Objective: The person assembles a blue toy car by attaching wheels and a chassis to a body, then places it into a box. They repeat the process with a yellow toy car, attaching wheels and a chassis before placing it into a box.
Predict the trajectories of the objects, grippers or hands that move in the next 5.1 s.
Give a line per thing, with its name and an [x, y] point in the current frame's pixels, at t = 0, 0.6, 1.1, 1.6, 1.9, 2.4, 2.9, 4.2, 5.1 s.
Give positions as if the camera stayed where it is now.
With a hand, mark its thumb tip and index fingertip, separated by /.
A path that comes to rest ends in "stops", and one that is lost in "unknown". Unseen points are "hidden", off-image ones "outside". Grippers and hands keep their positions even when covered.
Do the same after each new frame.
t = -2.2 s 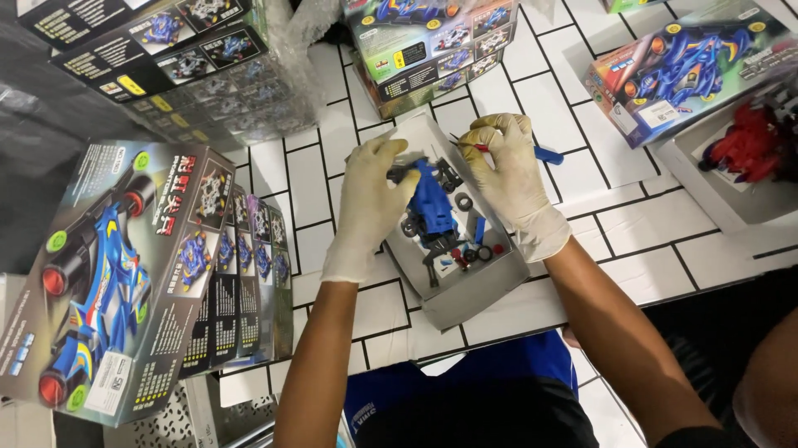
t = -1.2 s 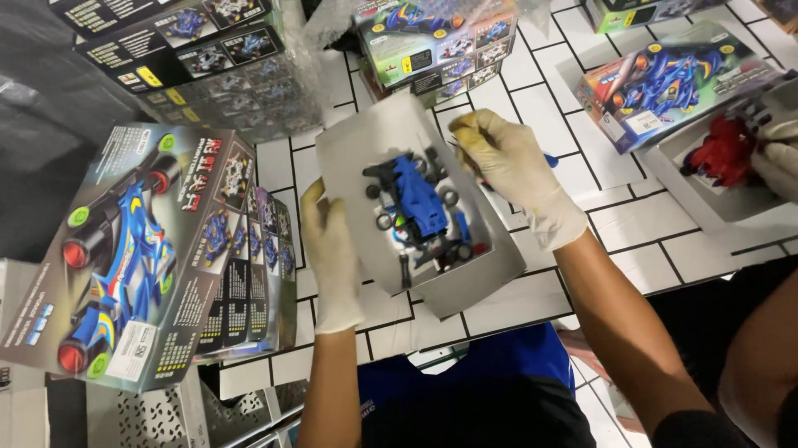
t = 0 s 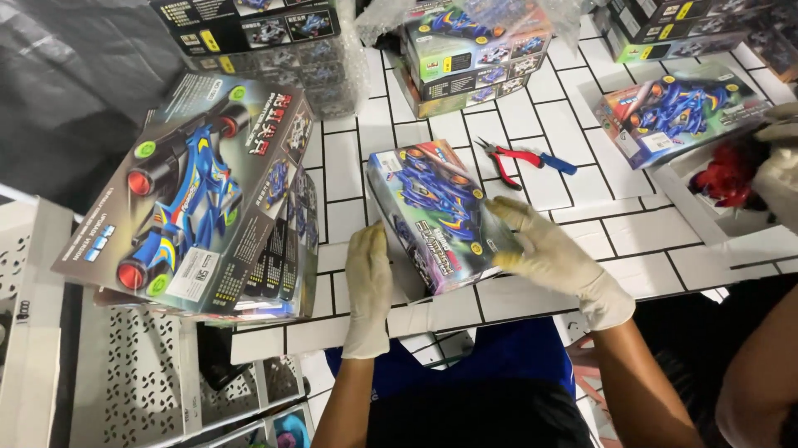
box lid with blue car picture: [439, 214] [436, 214] [432, 220] [431, 219] [431, 217] [430, 219] [393, 133] [116, 163] [122, 167]
left hand: [377, 233]/[388, 222] [396, 240]/[366, 226] [420, 308]/[421, 264] [428, 312]/[420, 265] [440, 303]/[431, 261] [429, 288]/[399, 245] [234, 360]/[138, 321] [69, 297]/outside [455, 301]/[433, 261]
right hand: [482, 256]/[483, 204] [467, 270]/[470, 215] [479, 282]/[473, 232] [477, 287]/[476, 232] [486, 284]/[485, 253] [471, 253]/[481, 232] [485, 212]/[490, 178] [232, 217]/[232, 162] outside

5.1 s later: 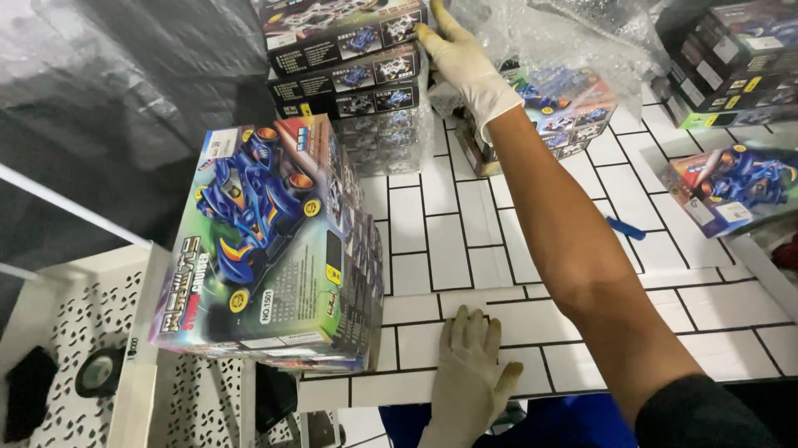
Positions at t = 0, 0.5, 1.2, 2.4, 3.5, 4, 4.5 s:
box lid with white car picture: [343, 25] [350, 17] [513, 270] [519, 298] [526, 337] [640, 436] [549, 380]
grey cardboard tray with sticker sheet: hidden hidden hidden hidden [519, 266] [536, 285] [614, 207]
yellow toy car body: hidden hidden hidden hidden hidden [551, 315] [624, 246]
black toy car chassis: hidden hidden hidden hidden hidden [555, 327] [625, 258]
left hand: [520, 364]/[495, 319] [518, 359]/[491, 321] [426, 316]/[435, 289] [459, 316]/[429, 289] [449, 328]/[420, 286] outside/[492, 442] [521, 431]/[540, 437]
right hand: [419, 29]/outside outside [595, 261]/[607, 247] [578, 312]/[584, 294] [606, 299]/[600, 288] [616, 276]/[600, 263] [699, 227]/[700, 209]

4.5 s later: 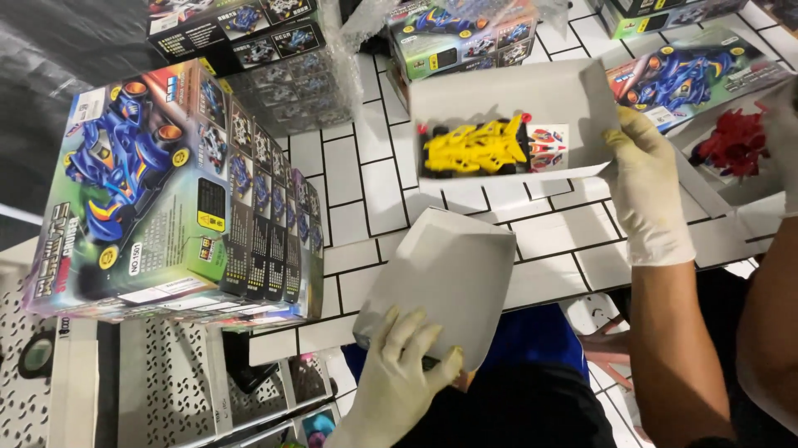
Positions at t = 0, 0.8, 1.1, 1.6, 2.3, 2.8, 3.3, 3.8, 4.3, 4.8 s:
box lid with white car picture: [439, 292] [403, 267] [413, 285] [423, 305] hidden hidden hidden hidden hidden hidden
grey cardboard tray with sticker sheet: [514, 122] [456, 175] [419, 194] [416, 220] [416, 217] [419, 190] stops
yellow toy car body: [474, 147] [429, 220] [417, 232] [417, 232] [418, 205] [418, 205] [425, 185] [358, 178] [388, 140] [405, 105]
black toy car chassis: [476, 159] [432, 231] [417, 242] [420, 242] [420, 215] [420, 215] [427, 197] [362, 188] [375, 133] [394, 103]
left hand: [443, 348]/[454, 350] [455, 343]/[426, 301] [433, 328]/[362, 262] [424, 318]/[361, 250] [423, 310]/[369, 258] [427, 279]/[373, 225] [417, 268]/[378, 222] [415, 204]/[382, 157] [428, 171]/[415, 150] [438, 173]/[421, 133]
right hand: [606, 133]/[604, 114] [527, 119]/[517, 115] [450, 98]/[453, 97] [419, 137]/[412, 119] [451, 149]/[441, 127] [452, 144]/[452, 129] [442, 176]/[442, 166] [414, 181]/[418, 169] [427, 123]/[437, 138] [438, 132]/[443, 140]

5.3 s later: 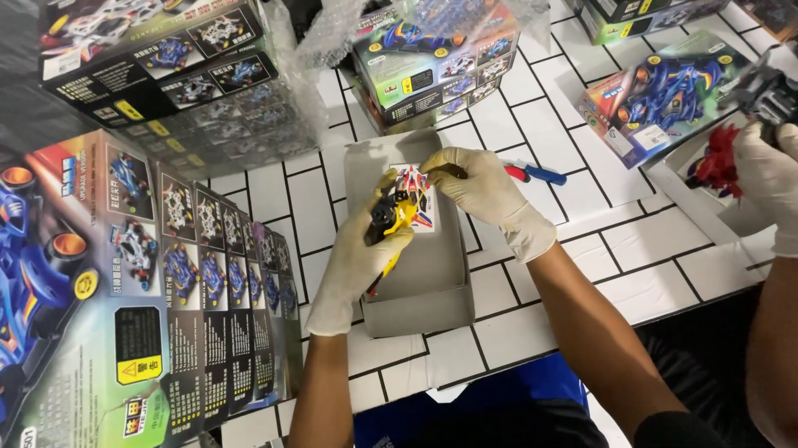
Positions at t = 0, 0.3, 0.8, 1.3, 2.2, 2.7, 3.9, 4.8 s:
yellow toy car body: [400, 224] [401, 220] [368, 201] [366, 203] [335, 206] [323, 211] [327, 213] [382, 229]
black toy car chassis: [383, 219] [387, 228] [353, 212] [348, 215] [327, 219] [323, 221] [333, 221] [383, 212]
left hand: [414, 234]/[404, 199] [419, 243]/[405, 188] [381, 201]/[345, 170] [363, 207]/[321, 179] [354, 206]/[308, 185] [362, 202]/[292, 184] [352, 201]/[314, 189] [403, 225]/[382, 204]
right hand: [432, 176]/[426, 172] [411, 185]/[417, 185] [416, 191]/[417, 188] [402, 202]/[413, 202] [398, 217]/[403, 206] [388, 231]/[401, 226] [400, 208]/[401, 198] [401, 206]/[412, 200]

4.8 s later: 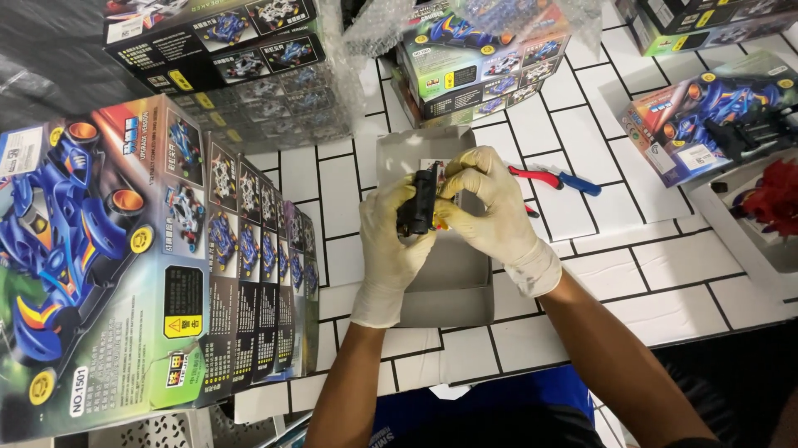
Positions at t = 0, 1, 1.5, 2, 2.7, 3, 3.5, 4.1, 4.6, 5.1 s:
yellow toy car body: [439, 214] [427, 201] [454, 220] [442, 225] [435, 210] [423, 212] [426, 215] [433, 217] [412, 203] [427, 186]
black toy car chassis: [419, 203] [408, 206] [406, 220] [423, 238] [435, 258] stops
left hand: [432, 219]/[415, 196] [444, 222]/[400, 171] [411, 205]/[386, 175] [424, 222]/[422, 183] [437, 219]/[425, 187] [436, 214]/[419, 191] [438, 215]/[427, 199] [440, 219]/[436, 204] [421, 209]/[409, 189] [429, 177]/[409, 158]
right hand: [434, 199]/[446, 194] [412, 221]/[429, 192] [446, 176]/[469, 172] [442, 180]/[462, 186] [437, 200]/[449, 181] [430, 210]/[442, 193] [437, 210]/[450, 198] [448, 216]/[453, 207] [452, 220]/[459, 207] [464, 181]/[467, 168]

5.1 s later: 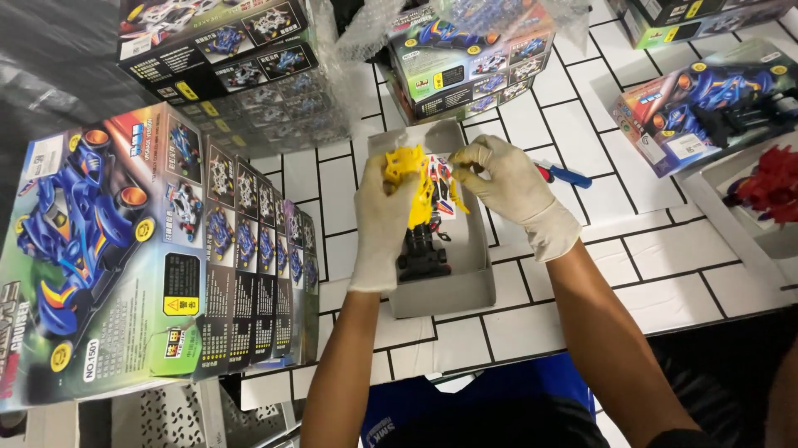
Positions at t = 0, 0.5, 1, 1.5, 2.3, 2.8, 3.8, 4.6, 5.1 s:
yellow toy car body: [410, 180] [442, 180] [425, 170] [417, 173] stops
black toy car chassis: [421, 243] [429, 237] [436, 242] [430, 226] [431, 213] [432, 220] [439, 219] stops
left hand: [417, 173]/[399, 157] [425, 212]/[405, 182] [418, 232]/[398, 205] [421, 217]/[408, 183] [412, 192]/[408, 185] [409, 200]/[407, 198] [416, 209]/[408, 209] [418, 213]/[407, 213] [414, 218]/[409, 222]
right hand: [454, 177]/[456, 165] [438, 225]/[438, 178] [441, 208]/[440, 174] [439, 181]/[439, 172] [428, 177]/[435, 164] [424, 185]/[429, 177] [426, 186]/[428, 182] [421, 179]/[422, 177] [419, 178]/[417, 178]

